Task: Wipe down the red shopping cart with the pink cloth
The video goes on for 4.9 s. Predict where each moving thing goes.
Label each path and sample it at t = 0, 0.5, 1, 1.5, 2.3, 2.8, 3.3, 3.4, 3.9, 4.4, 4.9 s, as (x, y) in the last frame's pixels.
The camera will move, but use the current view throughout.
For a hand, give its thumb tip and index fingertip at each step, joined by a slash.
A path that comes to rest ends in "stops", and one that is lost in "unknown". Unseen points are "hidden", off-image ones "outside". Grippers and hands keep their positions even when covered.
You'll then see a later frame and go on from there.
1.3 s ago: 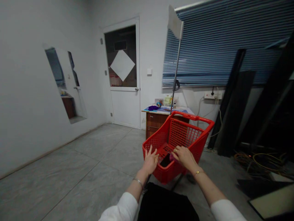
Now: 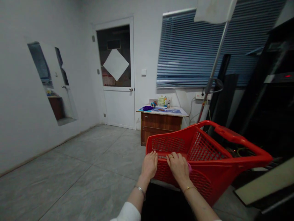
red shopping cart: (195, 161) (194, 158) (190, 157) (192, 157) stops
pink cloth: (189, 168) (182, 157) (184, 163) (185, 156) (176, 156) (183, 154) (182, 156) (181, 158) (183, 156) (182, 160) (178, 158)
left hand: (157, 157)/(158, 154) (156, 158)/(158, 154) (156, 158)/(158, 155) (158, 158)/(160, 155) (158, 158)/(160, 156) (158, 159)/(160, 157) (158, 159)/(161, 157) (158, 159)/(161, 156) (159, 159)/(161, 157) (159, 159)/(162, 160) (159, 158)/(161, 156)
right hand: (169, 157)/(169, 158) (181, 158)/(183, 153) (166, 157)/(166, 155) (179, 157)/(179, 154) (179, 158)/(175, 155) (178, 156)/(180, 148) (184, 152)/(181, 148) (182, 155)/(178, 149) (177, 157)/(181, 152) (179, 159)/(181, 158) (175, 160)/(175, 156)

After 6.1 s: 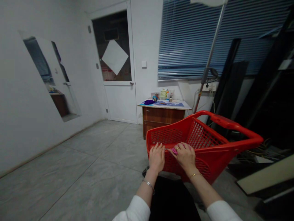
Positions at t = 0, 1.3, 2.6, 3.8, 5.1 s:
red shopping cart: (194, 149) (191, 149) (188, 147) (190, 147) (188, 146)
pink cloth: (175, 150) (175, 152) (172, 149) (200, 145) (172, 148)
left hand: (163, 150)/(166, 146) (161, 149)/(160, 143) stops
right hand: (171, 149)/(175, 149) (176, 147)/(175, 145) (171, 148)/(169, 144) (200, 145)/(198, 141) (170, 149)/(168, 144)

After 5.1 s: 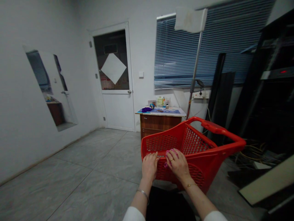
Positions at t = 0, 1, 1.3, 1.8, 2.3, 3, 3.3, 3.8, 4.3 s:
pink cloth: (170, 157) (171, 156) (188, 152) (172, 155) (170, 153) (180, 151) (166, 155) (179, 152) (176, 153)
right hand: (167, 157)/(166, 152) (172, 156)/(170, 151) (189, 152)/(187, 147) (173, 155)/(170, 150) (169, 155)/(166, 150) (178, 150)/(177, 147) (166, 153)/(164, 149) (178, 151)/(177, 147) (177, 151)/(175, 148)

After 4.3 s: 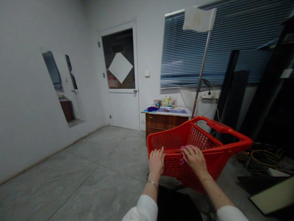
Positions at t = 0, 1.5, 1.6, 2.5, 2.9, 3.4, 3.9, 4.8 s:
pink cloth: (183, 153) (186, 154) (185, 154) (189, 153) (174, 155) (174, 154) (192, 153) (190, 153)
right hand: (184, 152)/(183, 148) (186, 152)/(184, 148) (184, 152)/(182, 148) (189, 152)/(187, 147) (175, 154)/(172, 149) (175, 154)/(173, 149) (191, 152)/(189, 146) (190, 152)/(187, 146)

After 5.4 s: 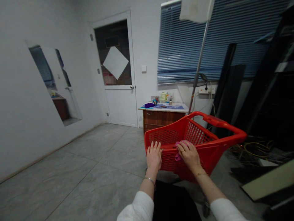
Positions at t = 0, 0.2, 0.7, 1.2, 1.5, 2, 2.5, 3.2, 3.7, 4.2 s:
pink cloth: (179, 149) (184, 148) (178, 149) (170, 148) (178, 149) (171, 147) (180, 148) (184, 149) (170, 152) (169, 150)
right hand: (180, 150)/(177, 144) (184, 149)/(181, 143) (179, 149)/(176, 144) (170, 149)/(168, 145) (179, 148)/(177, 143) (168, 150)/(166, 145) (179, 147)/(178, 143) (184, 147)/(183, 143) (171, 151)/(168, 145) (169, 150)/(167, 145)

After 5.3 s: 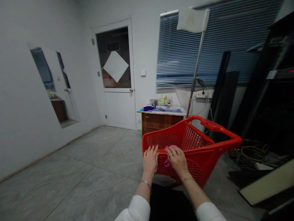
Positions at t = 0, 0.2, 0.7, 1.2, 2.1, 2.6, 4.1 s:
pink cloth: (168, 154) (185, 153) (164, 153) (181, 151) (172, 152) (180, 153) (194, 148)
left hand: (158, 153)/(158, 146) (159, 153)/(159, 146) (158, 153)/(159, 146) (159, 153)/(159, 145) (158, 153)/(159, 146) (158, 153)/(158, 146) (184, 152)/(182, 146)
right hand: (169, 154)/(166, 148) (185, 150)/(183, 146) (162, 153)/(160, 148) (180, 150)/(179, 145) (172, 152)/(170, 148) (180, 151)/(178, 147) (194, 148)/(192, 145)

